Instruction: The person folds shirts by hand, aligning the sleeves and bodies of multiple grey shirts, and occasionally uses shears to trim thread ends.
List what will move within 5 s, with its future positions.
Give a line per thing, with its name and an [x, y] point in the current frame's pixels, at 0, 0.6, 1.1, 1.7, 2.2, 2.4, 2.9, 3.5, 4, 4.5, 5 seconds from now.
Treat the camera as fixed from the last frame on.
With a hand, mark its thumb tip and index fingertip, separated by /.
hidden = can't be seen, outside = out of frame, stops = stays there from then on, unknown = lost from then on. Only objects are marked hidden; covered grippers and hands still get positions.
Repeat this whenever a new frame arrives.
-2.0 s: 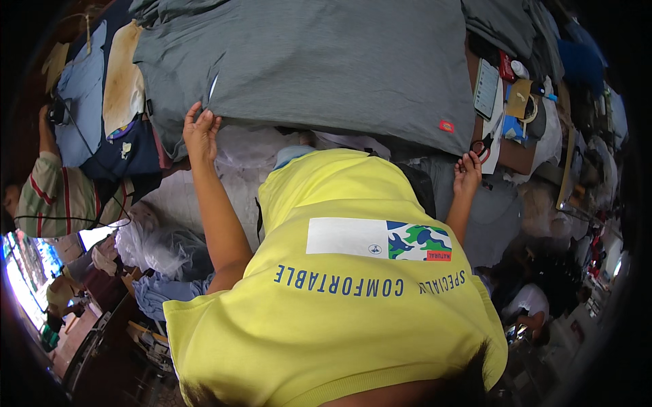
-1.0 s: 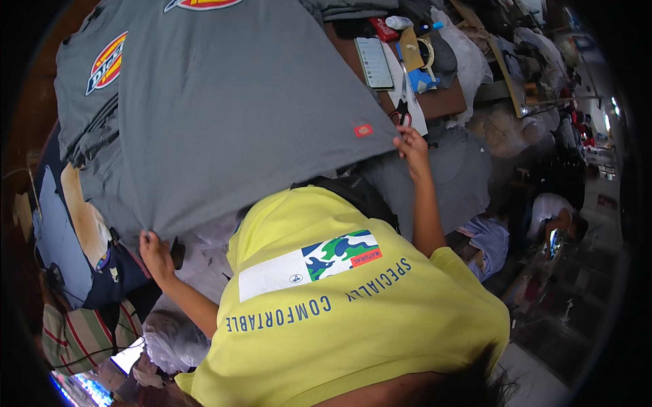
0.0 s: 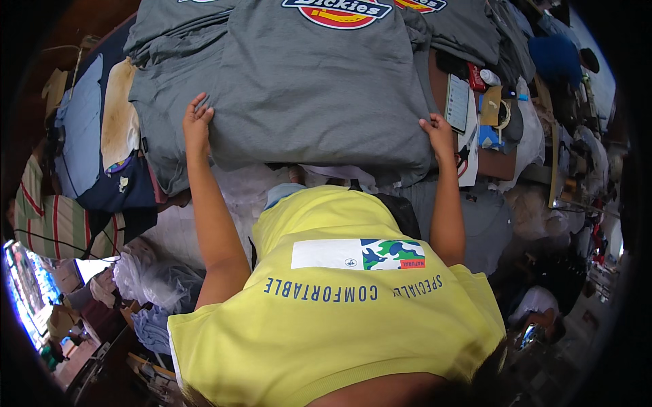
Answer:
grey sleeveless Dickies shirt: [321, 76] [323, 119] [328, 119] [328, 134] [320, 163] [340, 154] [343, 160] [336, 160] [338, 123] [334, 119] [333, 119]
left hand: [212, 108]/[204, 94] [207, 190]/[207, 182] [229, 113]/[226, 107] [261, 62]/[259, 53] [203, 173]/[230, 151] [176, 185]/[212, 139] [216, 147]/[226, 136] [214, 152]/[222, 138] [221, 36]/[226, 28] [232, 23]/[246, 26] [234, 48]/[232, 46]
right hand: [419, 120]/[423, 117] [419, 198]/[421, 190] [394, 126]/[402, 121] [373, 73]/[373, 70] [427, 164]/[428, 140] [447, 173]/[451, 141] [460, 178]/[458, 164] [491, 174]/[480, 166] [459, 65]/[445, 62] [434, 46]/[410, 50] [430, 57]/[413, 62]

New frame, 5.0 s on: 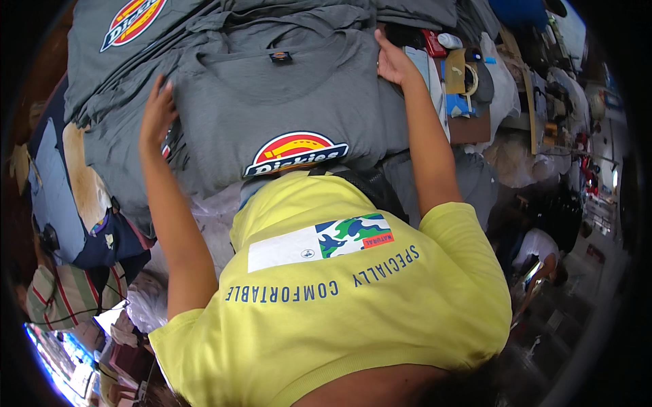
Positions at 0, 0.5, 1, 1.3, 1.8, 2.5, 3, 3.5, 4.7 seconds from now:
grey sleeveless Dickies shirt: [287, 127] [282, 135] [281, 129] [285, 132] [284, 137] [308, 135] [305, 132] [304, 134] [291, 131]
left hand: [168, 84]/[166, 78] [205, 201]/[198, 192] [205, 199]/[202, 198] [198, 211]/[195, 211] [252, 117]/[245, 104] outside/[359, 12] outside/[359, 5] [277, 21]/[297, 33] [188, 154]/[190, 145]
right hand: [380, 35]/[362, 43] [383, 163]/[383, 152] [369, 163]/[374, 152] [387, 173]/[393, 166] [386, 178]/[391, 173] [406, 185]/[408, 184] [396, 177]/[397, 169] [397, 161]/[405, 152] [433, 65]/[427, 58]

